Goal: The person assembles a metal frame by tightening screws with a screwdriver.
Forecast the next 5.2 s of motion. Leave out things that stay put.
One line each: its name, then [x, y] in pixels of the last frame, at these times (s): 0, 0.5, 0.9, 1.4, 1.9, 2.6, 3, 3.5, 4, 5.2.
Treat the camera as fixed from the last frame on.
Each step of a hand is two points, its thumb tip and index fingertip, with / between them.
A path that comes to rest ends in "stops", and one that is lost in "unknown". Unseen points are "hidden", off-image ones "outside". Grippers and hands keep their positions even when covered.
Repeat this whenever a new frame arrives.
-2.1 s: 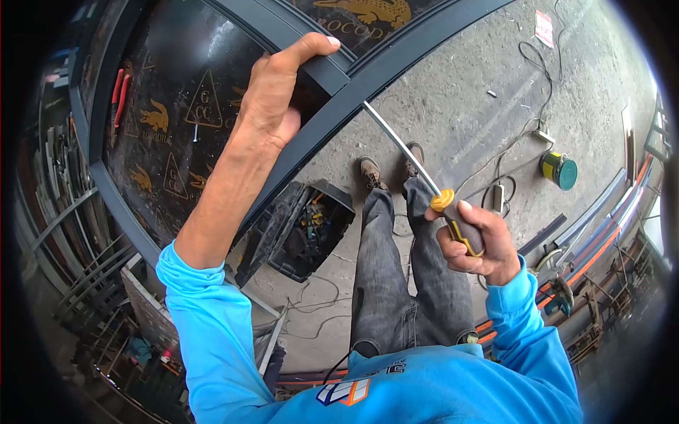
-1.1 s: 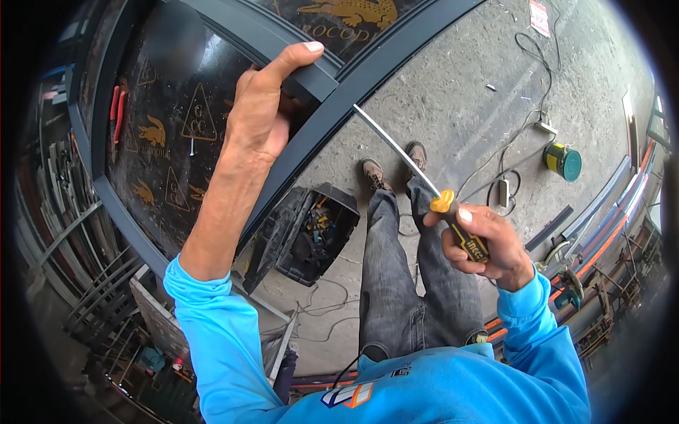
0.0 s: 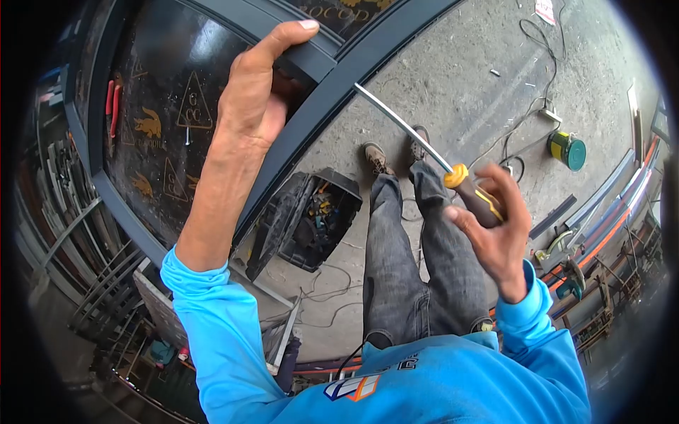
left hand: [309, 32]/[312, 40] [309, 28]/[314, 34] [308, 18]/[311, 26] [310, 24]/[312, 27] [308, 27]/[309, 27] [314, 21]/[314, 25] [310, 26]/[314, 30] [314, 19]/[314, 24] [312, 23]/[313, 24] [308, 22]/[309, 26]
right hand: [450, 216]/[462, 173] [450, 225]/[466, 178] [475, 193]/[449, 193] [475, 196]/[454, 189] [469, 204]/[458, 182] [456, 194]/[468, 164] [476, 198]/[460, 173] [474, 168]/[430, 187] [457, 200]/[467, 168] [468, 170]/[425, 199]

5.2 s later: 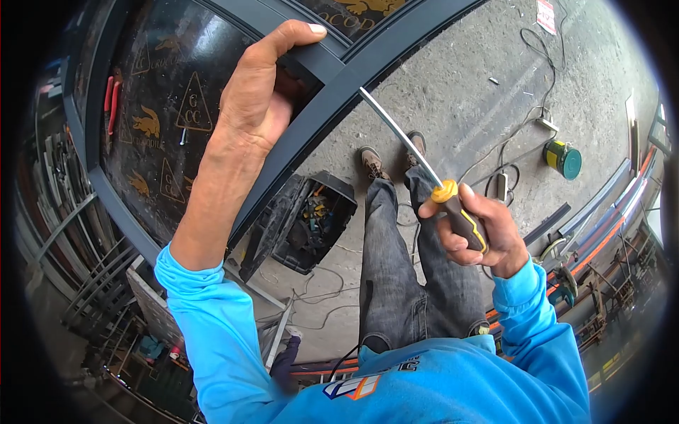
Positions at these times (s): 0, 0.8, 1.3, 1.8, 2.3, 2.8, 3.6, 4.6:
screwdriver with yellow and black handle: [440, 185] [449, 183] [436, 190] [437, 195] [474, 236] [457, 223] [430, 252] [425, 189]
small silver screw: [184, 136] [184, 136] [184, 136] [184, 136] hidden hidden [369, 160] [335, 94]
left hand: [316, 30]/[315, 32] [322, 28]/[318, 34] [315, 34]/[312, 34] [312, 31]/[315, 37] [321, 31]/[307, 69] [289, 23]/[282, 56] [352, 152]/[360, 142] [324, 101]/[328, 101]
right hand: [465, 182]/[422, 209] [455, 215]/[455, 175] [457, 212]/[431, 189] [442, 233]/[435, 193] [474, 268]/[467, 238] [454, 258]/[454, 225] [442, 283]/[445, 254] [433, 222]/[440, 190]

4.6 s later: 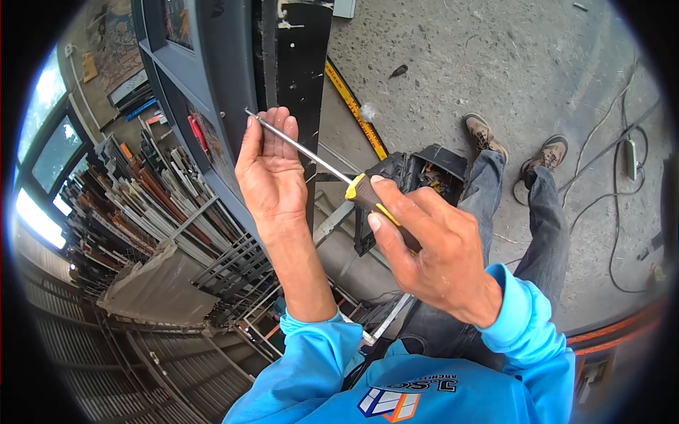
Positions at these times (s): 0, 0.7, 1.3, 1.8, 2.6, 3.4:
screwdriver with yellow and black handle: [352, 183] [361, 176] [353, 174] [348, 170] [377, 166] [366, 166]
small silver screw: [250, 113] [255, 105] [228, 112] [220, 119] [274, 108] [253, 114]
left hand: [247, 122]/[258, 117] [247, 121]/[259, 117] [264, 132]/[286, 105] [266, 127]/[284, 109] [283, 122]/[298, 104] [271, 123]/[293, 110]
right hand: [383, 225]/[382, 182] [398, 216]/[388, 171] [384, 193]/[376, 177] [380, 233]/[373, 197] [440, 200]/[434, 168] [438, 190]/[401, 183]

